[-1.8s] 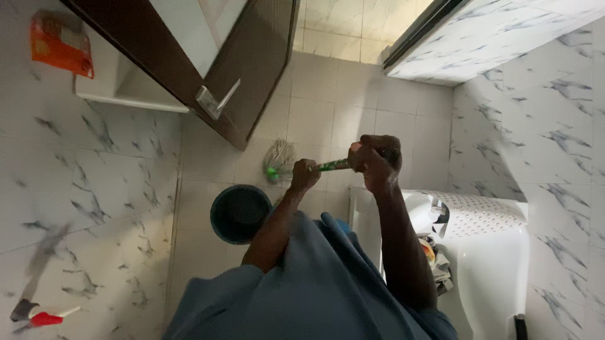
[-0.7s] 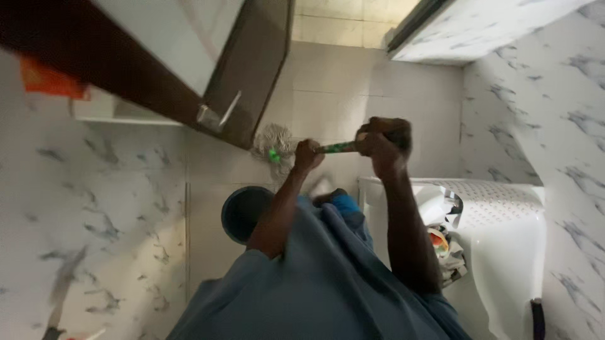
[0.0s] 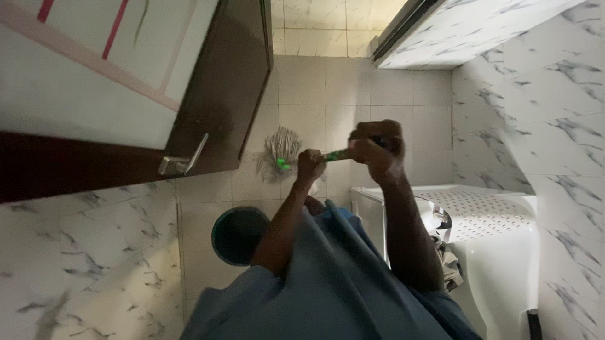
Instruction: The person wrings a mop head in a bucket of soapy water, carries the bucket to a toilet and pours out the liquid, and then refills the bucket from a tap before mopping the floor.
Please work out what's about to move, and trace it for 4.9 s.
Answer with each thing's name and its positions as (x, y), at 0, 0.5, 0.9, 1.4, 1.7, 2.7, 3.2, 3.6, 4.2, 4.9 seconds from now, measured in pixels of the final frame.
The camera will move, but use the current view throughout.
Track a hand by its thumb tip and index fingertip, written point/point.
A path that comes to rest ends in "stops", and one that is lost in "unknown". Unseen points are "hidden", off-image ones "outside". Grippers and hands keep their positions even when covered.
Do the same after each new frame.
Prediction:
string mop with green handle: (287, 161) (318, 103) (305, 139) (333, 110) (342, 115) (333, 86) (360, 41) (327, 24) (355, 16) (343, 42)
left hand: (329, 152)/(316, 161) (346, 122)/(330, 126) (343, 145)/(327, 151) (362, 129)/(345, 131) (366, 130)/(352, 133) (354, 113)/(341, 113) (371, 74)/(355, 80) (350, 66)/(332, 71) (364, 54)/(353, 60) (363, 84)/(348, 83)
right hand: (362, 143)/(359, 146) (356, 140)/(365, 153) (383, 145)/(389, 158) (389, 130)/(399, 143) (408, 119)/(414, 133) (425, 96)/(429, 110) (385, 55)/(398, 64) (395, 41)/(399, 50) (379, 10)/(393, 21) (414, 13)/(416, 26)

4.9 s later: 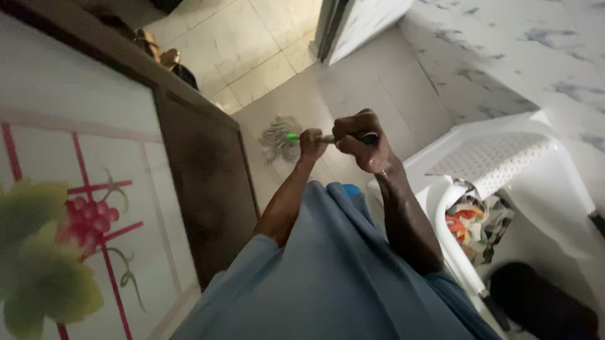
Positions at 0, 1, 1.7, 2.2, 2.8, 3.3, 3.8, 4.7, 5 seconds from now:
string mop with green handle: (294, 138) (302, 130) (342, 105) (337, 91) (313, 106) (352, 53) (353, 87) (378, 85) (395, 46)
left hand: (329, 133)/(316, 140) (328, 142)/(317, 143) (359, 130)/(349, 128) (353, 111)/(345, 114) (335, 120)/(328, 123) (364, 84)/(354, 88) (372, 111)/(363, 111) (390, 102)/(381, 101) (388, 74)/(379, 79)
right hand: (346, 142)/(354, 147) (364, 140)/(364, 151) (398, 112)/(405, 123) (386, 104)/(389, 111) (409, 96)/(409, 103) (401, 84)/(410, 91) (453, 52)/(448, 58) (475, 48)/(477, 59) (436, 68)/(445, 75)

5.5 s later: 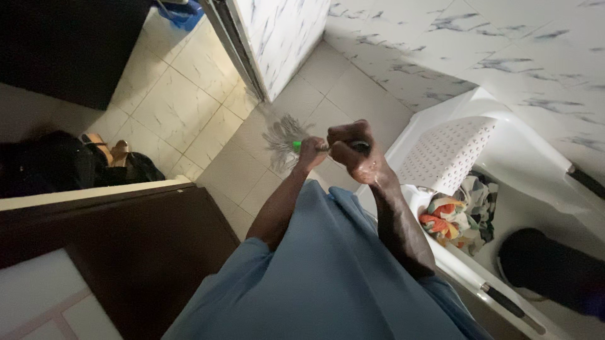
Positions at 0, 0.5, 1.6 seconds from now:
string mop with green handle: (297, 144) (290, 114) (286, 94)
left hand: (326, 144)/(320, 146) (316, 130)/(311, 135) (314, 119)/(303, 120)
right hand: (341, 157)/(336, 149) (332, 147)/(341, 147) (326, 93)/(335, 102)

